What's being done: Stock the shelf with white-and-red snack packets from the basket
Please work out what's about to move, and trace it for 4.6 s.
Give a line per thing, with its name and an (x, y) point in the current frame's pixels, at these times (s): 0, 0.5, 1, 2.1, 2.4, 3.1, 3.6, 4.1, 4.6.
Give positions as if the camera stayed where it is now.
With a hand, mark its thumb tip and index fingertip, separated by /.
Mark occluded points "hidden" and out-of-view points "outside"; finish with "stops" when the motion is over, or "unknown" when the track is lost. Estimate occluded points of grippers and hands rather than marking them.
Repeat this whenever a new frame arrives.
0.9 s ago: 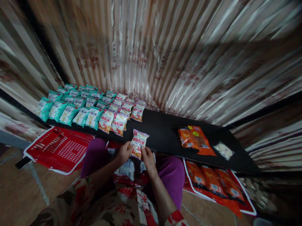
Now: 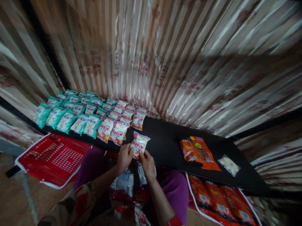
white-and-red snack packet: (139, 144) (139, 140) (141, 134) (137, 127) stops
left hand: (132, 149)/(132, 146) (133, 145)/(133, 140) (134, 144)/(135, 137) (134, 139)/(134, 130) (133, 139)/(134, 130) (134, 141)/(135, 131) (133, 141)/(135, 131) (135, 143)/(138, 136) (135, 148)/(138, 142)
right hand: (141, 151)/(138, 149) (141, 145)/(139, 144) (141, 139)/(140, 138) (138, 131)/(137, 131) (138, 130)/(137, 129) (139, 130)/(142, 126) (139, 130)/(141, 126) (141, 137)/(141, 134) (141, 141)/(139, 138)

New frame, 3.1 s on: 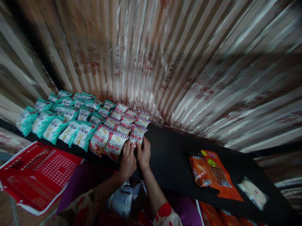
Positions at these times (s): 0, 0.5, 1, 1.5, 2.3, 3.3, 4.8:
left hand: (132, 156)/(134, 143) (132, 156)/(134, 143) (134, 160)/(137, 150) (134, 167)/(138, 158) (132, 161)/(136, 151) (130, 191)/(134, 179) (110, 197)/(115, 181)
right hand: (139, 142)/(143, 137) (139, 143)/(142, 137) (142, 152)/(141, 147) (141, 157)/(139, 152) (141, 153)/(139, 148) (130, 190)/(128, 177) (114, 201)/(115, 191)

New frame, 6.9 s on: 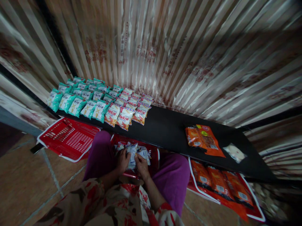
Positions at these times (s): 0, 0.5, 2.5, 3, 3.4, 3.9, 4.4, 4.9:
white-and-red snack packet: (131, 156) (129, 154) (128, 158) (130, 158) (130, 158) (134, 153) (138, 149) (142, 145)
right hand: (135, 155)/(133, 153) (131, 157)/(130, 152) (135, 155)/(136, 153) (135, 155)/(133, 157) (136, 156)/(134, 158) (140, 154)/(138, 157) (144, 152)/(142, 149) (143, 151)/(142, 148)

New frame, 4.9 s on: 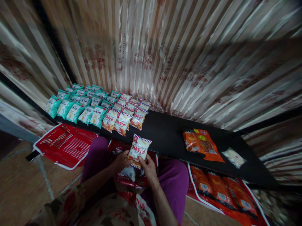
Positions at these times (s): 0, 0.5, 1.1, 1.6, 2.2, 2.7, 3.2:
white-and-red snack packet: (139, 151) (142, 144) (142, 136) (140, 129) (138, 125) stops
left hand: (133, 162)/(134, 156) (132, 152)/(132, 145) (133, 144)/(133, 137) (132, 143)/(133, 133) stops
right hand: (140, 157)/(139, 154) (141, 150)/(141, 149) (141, 140)/(141, 140) (139, 133)/(140, 132) (137, 130)/(138, 128) stops

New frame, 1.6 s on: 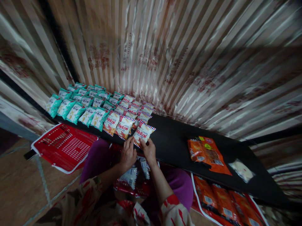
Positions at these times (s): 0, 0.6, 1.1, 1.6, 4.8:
white-and-red snack packet: (143, 134) (140, 129) (138, 129) stops
left hand: (134, 149)/(135, 138) (134, 147)/(136, 137) (133, 147)/(136, 137) (133, 148)/(136, 137) (124, 162)/(125, 156)
right hand: (142, 139)/(142, 138) (140, 135)/(141, 133) (139, 135)/(141, 132) (140, 135)/(142, 132) (132, 160)/(132, 155)

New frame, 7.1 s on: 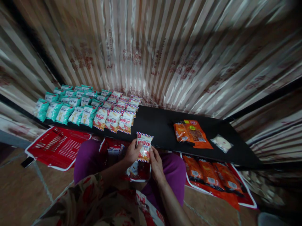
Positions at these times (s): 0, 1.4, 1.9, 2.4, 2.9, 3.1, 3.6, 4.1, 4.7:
white-and-red snack packet: (144, 147) (148, 130) (150, 123) (150, 114) (150, 108) (149, 107) (148, 105) (146, 103) (146, 103)
right hand: (150, 149)/(149, 146) (153, 131)/(150, 133) (153, 125)/(151, 125) (153, 118)/(152, 119) (152, 112)/(151, 113) (151, 110)/(151, 111) (151, 107)/(150, 108) stops

